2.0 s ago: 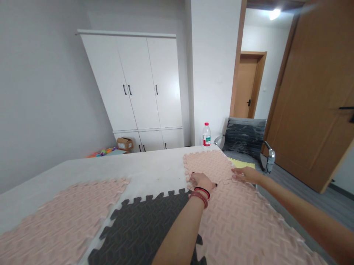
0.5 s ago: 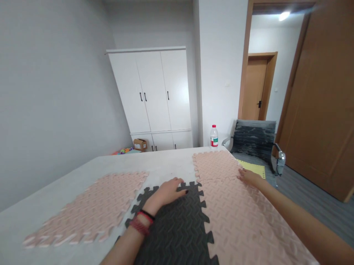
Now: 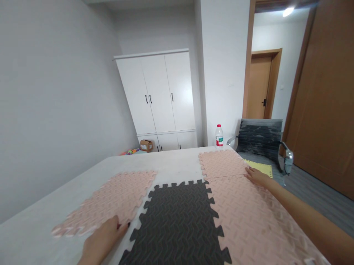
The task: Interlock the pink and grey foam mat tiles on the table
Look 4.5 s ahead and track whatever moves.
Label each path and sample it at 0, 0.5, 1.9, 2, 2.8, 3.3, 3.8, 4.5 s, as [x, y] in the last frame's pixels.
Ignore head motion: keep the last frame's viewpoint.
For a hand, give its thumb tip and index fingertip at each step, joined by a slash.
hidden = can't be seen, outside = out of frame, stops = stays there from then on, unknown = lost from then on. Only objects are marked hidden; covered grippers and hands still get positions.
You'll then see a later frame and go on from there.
pink foam mat tile: [113, 197] [131, 170] [180, 168] [180, 168] [179, 168] stops
left hand: [126, 221]/[117, 231] [117, 187]/[114, 192] [157, 183]/[157, 183] [157, 183]/[156, 184] [158, 186]/[158, 184] [165, 191]/[171, 184] stops
right hand: [247, 176]/[245, 175] [237, 171]/[235, 165] [201, 175]/[201, 171] [201, 176]/[201, 171] [202, 179]/[202, 177] [202, 179]/[201, 178] [175, 189]/[178, 182] [187, 184]/[189, 184]

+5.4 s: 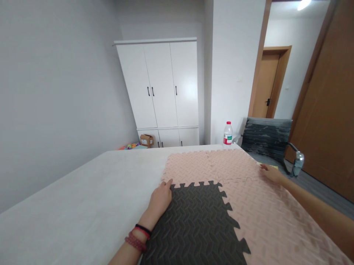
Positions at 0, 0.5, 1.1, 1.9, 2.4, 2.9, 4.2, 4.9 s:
pink foam mat tile: [267, 217] [266, 218] [266, 218] [257, 204] stops
dark grey foam mat tile: [194, 222] [193, 220] [189, 213] [196, 201] stops
left hand: [168, 188]/[171, 180] [169, 188]/[171, 187] [168, 174]/[168, 174] unknown

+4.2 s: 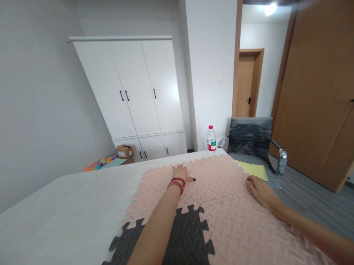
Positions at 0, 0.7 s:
left hand: [195, 179]/[186, 170] [197, 195]/[188, 179]

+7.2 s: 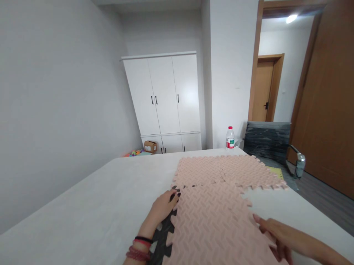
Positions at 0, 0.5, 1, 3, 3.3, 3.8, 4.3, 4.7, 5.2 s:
pink foam mat tile: [200, 170] [200, 170] [200, 170] [200, 170] [200, 170] [200, 170] [195, 159] [165, 169] [152, 172]
pink foam mat tile: [249, 171] [249, 171] [246, 159] [214, 223] [205, 228] [201, 227] stops
left hand: [177, 194]/[178, 193] [180, 203]/[180, 193] [184, 209]/[180, 194] [167, 192]/[170, 187] [171, 194]/[172, 188] [179, 209]/[176, 190] [180, 208]/[177, 191] [181, 210]/[178, 192] [179, 204]/[178, 194]

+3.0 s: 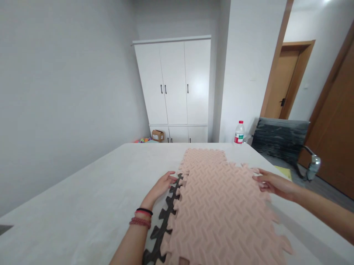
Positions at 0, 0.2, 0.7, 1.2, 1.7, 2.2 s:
pink foam mat tile: [205, 158] [205, 158] [205, 158] [203, 149] [174, 156] [163, 156]
pink foam mat tile: [221, 210] [211, 213] [207, 212] stops
left hand: [174, 177]/[177, 173] [178, 179]/[179, 175] [185, 194]/[182, 177] [186, 193]/[183, 177] [187, 195]/[184, 178] [185, 189]/[184, 180]
right hand: [253, 179]/[250, 174] [240, 185]/[240, 183] [228, 163]/[229, 165] [219, 156]/[222, 151] [210, 170]/[203, 164] [210, 169]/[202, 163]

